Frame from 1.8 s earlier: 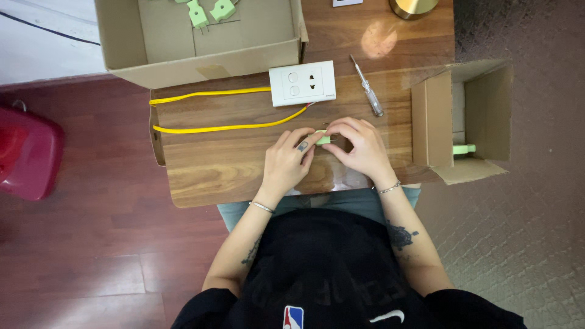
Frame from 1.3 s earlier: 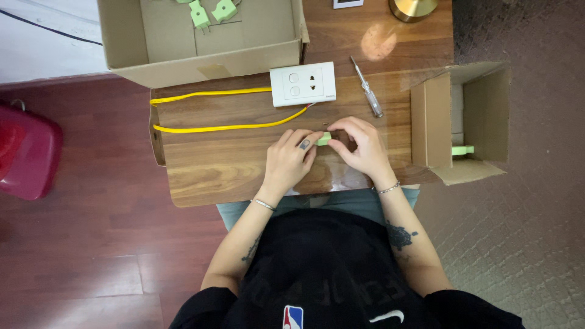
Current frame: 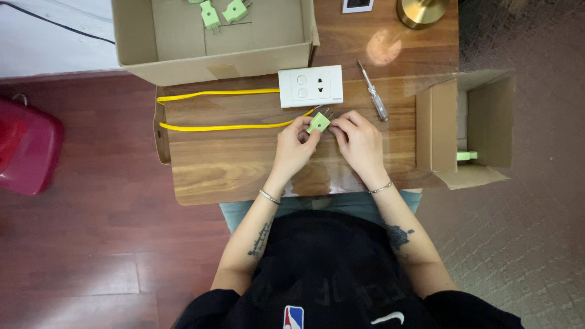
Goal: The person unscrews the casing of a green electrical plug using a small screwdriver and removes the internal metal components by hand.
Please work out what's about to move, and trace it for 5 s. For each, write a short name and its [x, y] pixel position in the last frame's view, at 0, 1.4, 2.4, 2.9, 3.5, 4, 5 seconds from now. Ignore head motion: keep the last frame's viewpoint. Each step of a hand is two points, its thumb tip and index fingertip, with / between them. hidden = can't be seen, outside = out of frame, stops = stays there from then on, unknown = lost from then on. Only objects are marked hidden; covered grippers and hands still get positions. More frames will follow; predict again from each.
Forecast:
small clear-handled screwdriver: [374, 92] [374, 92] [372, 97] [376, 125] [349, 143] stops
right hand: [332, 127]/[331, 127] [326, 127]/[323, 128] [377, 109]/[383, 106] [380, 131]/[382, 127] [357, 154]/[353, 150] [355, 156]/[348, 151] [349, 147]/[354, 143]

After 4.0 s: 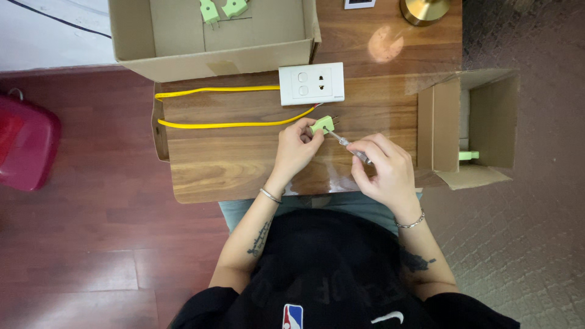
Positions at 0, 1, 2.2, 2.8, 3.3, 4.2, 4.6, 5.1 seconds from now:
right hand: [356, 156]/[349, 151] [351, 147]/[356, 142] [350, 145]/[351, 137] [346, 146]/[350, 135] [351, 144]/[354, 133] [351, 141]/[353, 127] [355, 146]/[353, 123] [348, 147]/[353, 128]

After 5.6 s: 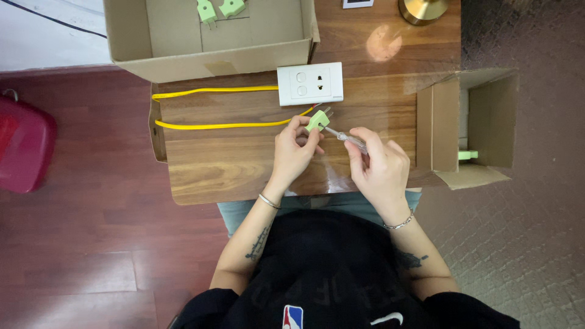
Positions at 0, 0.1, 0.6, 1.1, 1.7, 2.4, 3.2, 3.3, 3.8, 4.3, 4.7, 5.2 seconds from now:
green electrical plug: [318, 122] [318, 122] [320, 122] [321, 123] [319, 123] [320, 122] [319, 126] [319, 126] [323, 127] [365, 130] [504, 130] hidden
small clear-handled screwdriver: [346, 138] [345, 138] [345, 139] [344, 139] [346, 138] [348, 136] [372, 100] [370, 100] [365, 101] stops
left hand: [315, 131]/[316, 124] [315, 131]/[316, 124] [317, 133]/[319, 123] [317, 133]/[320, 123] [316, 132]/[318, 122] [317, 132]/[319, 123] [318, 134]/[319, 126] [318, 135]/[318, 126] [322, 131]/[321, 128] [366, 140]/[364, 124] [494, 138]/[502, 125] [463, 149]/[464, 153]
right hand: [348, 143]/[351, 132] [346, 143]/[350, 133] [349, 147]/[352, 144] [347, 139]/[359, 144] [350, 143]/[357, 141] [352, 139]/[360, 140] [376, 111]/[385, 112] [371, 111]/[381, 111] [367, 111]/[377, 110] [378, 105]/[383, 96] [392, 105]/[397, 98] [395, 106]/[395, 102]

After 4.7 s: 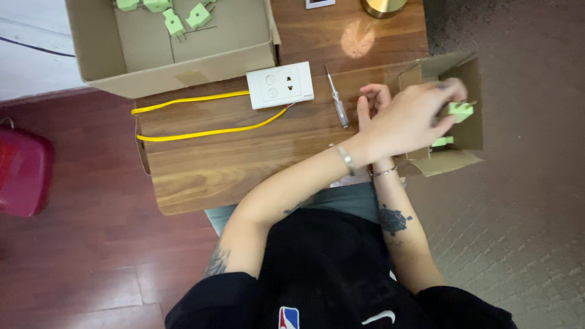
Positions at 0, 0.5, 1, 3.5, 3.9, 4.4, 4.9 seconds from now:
green electrical plug: [198, 16] [198, 16] [198, 16] [200, 16] [231, 24] [294, 125] [299, 126]
left hand: [451, 120]/[457, 106] [439, 134]/[442, 138] [432, 134]/[432, 137] [196, 5]/[191, 1] [231, 41]/[219, 15] [295, 138]/[290, 118] [301, 136]/[295, 119]
right hand: [362, 99]/[365, 91] [364, 100]/[364, 95] [362, 97]/[362, 93] [360, 99]/[359, 94] [360, 98]/[357, 94] stops

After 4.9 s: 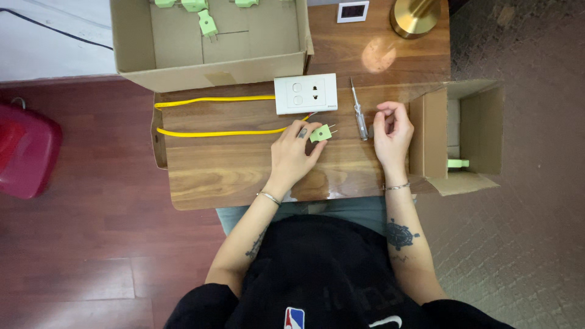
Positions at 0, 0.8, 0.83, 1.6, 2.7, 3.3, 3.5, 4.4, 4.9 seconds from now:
small clear-handled screwdriver: [358, 111] [358, 111] [358, 111] [359, 111] [344, 124] [338, 124] [336, 124] [332, 130] [335, 121]
right hand: [381, 114]/[379, 109] [372, 115]/[371, 109] [372, 115]/[371, 109] [355, 119]/[367, 120] [332, 124]/[340, 118] [328, 123]/[333, 116] [324, 125]/[331, 114] [333, 127]/[320, 125] [325, 123]/[335, 114]

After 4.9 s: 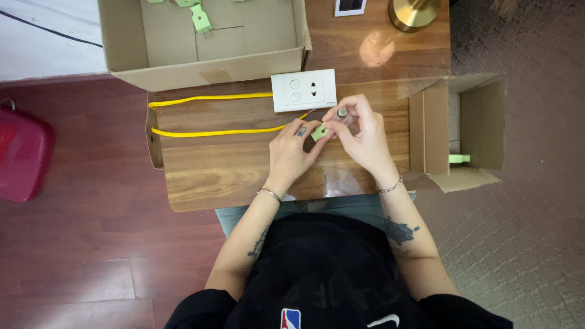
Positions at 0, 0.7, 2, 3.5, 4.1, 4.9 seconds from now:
right hand: [326, 121]/[336, 111] [334, 120]/[322, 113] [327, 126]/[321, 121] [329, 124]/[319, 116] [321, 130]/[322, 119] [321, 130]/[324, 120]

